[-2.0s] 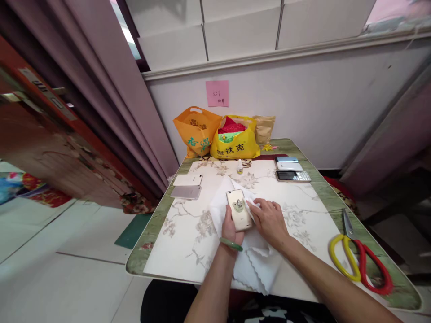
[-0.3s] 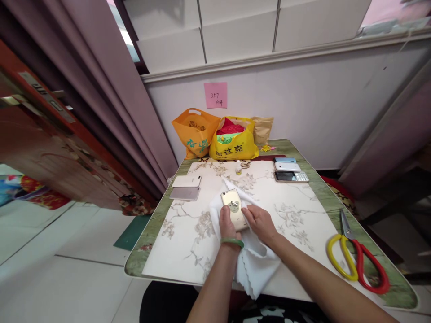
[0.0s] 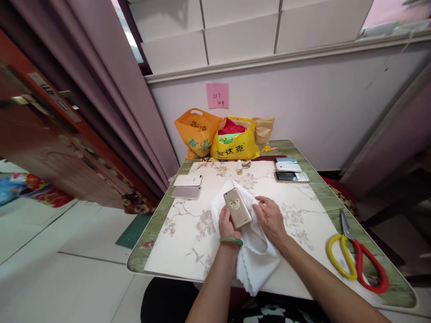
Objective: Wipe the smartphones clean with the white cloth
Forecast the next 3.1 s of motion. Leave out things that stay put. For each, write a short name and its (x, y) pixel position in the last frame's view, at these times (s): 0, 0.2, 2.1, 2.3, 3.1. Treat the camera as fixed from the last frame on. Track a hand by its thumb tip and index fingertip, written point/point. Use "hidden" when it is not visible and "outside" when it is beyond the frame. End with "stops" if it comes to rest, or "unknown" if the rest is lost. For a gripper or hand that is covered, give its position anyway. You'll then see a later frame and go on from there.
gold smartphone with white front and ring holder: (238, 208) (242, 207) (236, 223) hidden hidden
left hand: (230, 206)/(230, 204) (237, 209)/(233, 202) (235, 206)/(244, 204) unknown
right hand: (255, 205)/(254, 211) (267, 196)/(265, 205) (231, 210)/(231, 192) (235, 237)/(230, 214) (239, 194)/(235, 193)

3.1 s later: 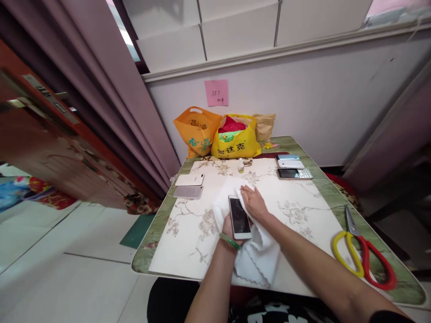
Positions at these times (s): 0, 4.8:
white cloth: (252, 246) (248, 225)
right hand: (242, 192)/(237, 191) (233, 197)/(231, 180)

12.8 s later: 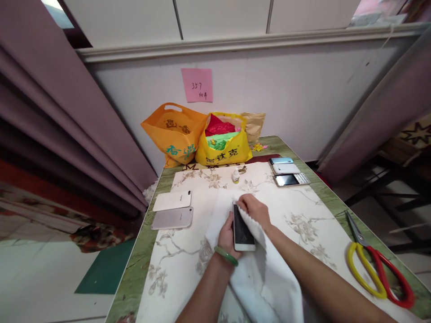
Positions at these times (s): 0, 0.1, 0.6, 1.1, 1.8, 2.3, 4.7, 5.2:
right hand: (239, 206)/(239, 210) (243, 199)/(244, 204) (255, 194)/(255, 198) (236, 235)/(227, 220) (246, 232)/(237, 219) (258, 217)/(252, 211) unknown

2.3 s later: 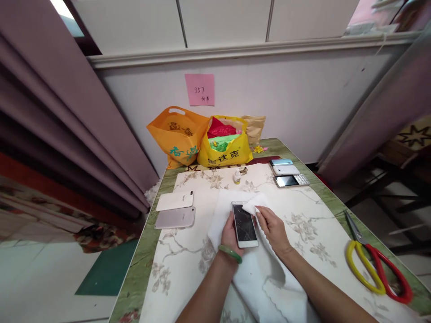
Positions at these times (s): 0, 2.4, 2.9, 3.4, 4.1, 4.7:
gold smartphone with white front and ring holder: (244, 225) (244, 225) (242, 228) (242, 227) (243, 226) (229, 213)
white cloth: (259, 264) hidden (258, 255) (256, 261) (262, 256) (249, 247)

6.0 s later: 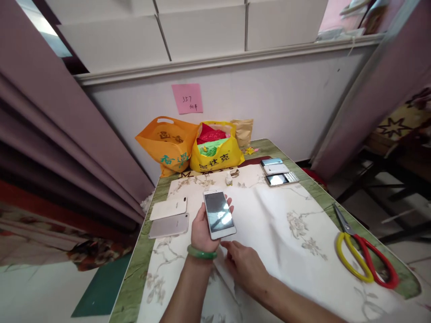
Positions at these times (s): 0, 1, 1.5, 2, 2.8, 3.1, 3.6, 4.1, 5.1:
gold smartphone with white front and ring holder: (220, 214) (226, 221) (229, 224) (228, 227) (239, 220) (238, 218) (224, 217) (234, 221) (232, 212)
white cloth: (259, 240) (237, 246) (239, 248) stops
left hand: (207, 203)/(219, 195) (224, 212)/(233, 208) (225, 211)/(234, 205) (225, 211)/(233, 208) (245, 217)/(230, 205) (231, 208)/(233, 207) (213, 206)/(219, 208) (227, 207)/(230, 208) (215, 203)/(226, 217)
right hand: (231, 260)/(220, 247) (239, 210)/(238, 211) (222, 221)/(223, 200) (225, 226)/(221, 207) (261, 192)/(254, 192) (241, 194)/(243, 190) (230, 213)/(229, 212) (232, 200)/(233, 205) (246, 201)/(244, 210)

